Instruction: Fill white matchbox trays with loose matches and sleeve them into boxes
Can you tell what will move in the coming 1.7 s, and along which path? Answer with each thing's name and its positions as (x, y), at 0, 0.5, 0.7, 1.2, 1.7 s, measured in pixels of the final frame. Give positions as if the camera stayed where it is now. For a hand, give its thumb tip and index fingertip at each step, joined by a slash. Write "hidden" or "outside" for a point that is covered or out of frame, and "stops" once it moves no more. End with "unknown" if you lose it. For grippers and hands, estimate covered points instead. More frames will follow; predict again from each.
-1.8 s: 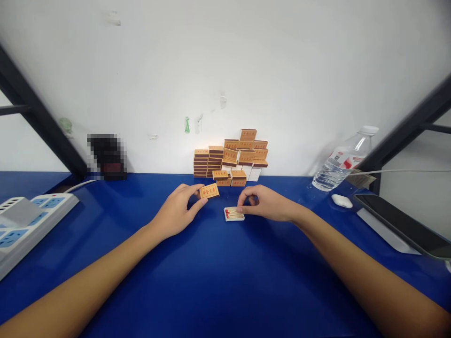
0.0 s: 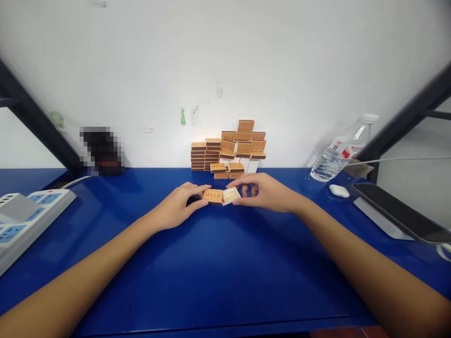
orange matchbox sleeve: (214, 195) (214, 191) (216, 192) (209, 180) (189, 141)
left hand: (207, 200)/(213, 186) (208, 197)/(214, 191) (209, 195)/(214, 189) (204, 185)/(206, 176) (187, 145)/(190, 145)
right hand: (234, 202)/(226, 189) (232, 194)/(230, 185) (228, 196)/(227, 185) (222, 188)/(221, 166) (223, 200)/(217, 195)

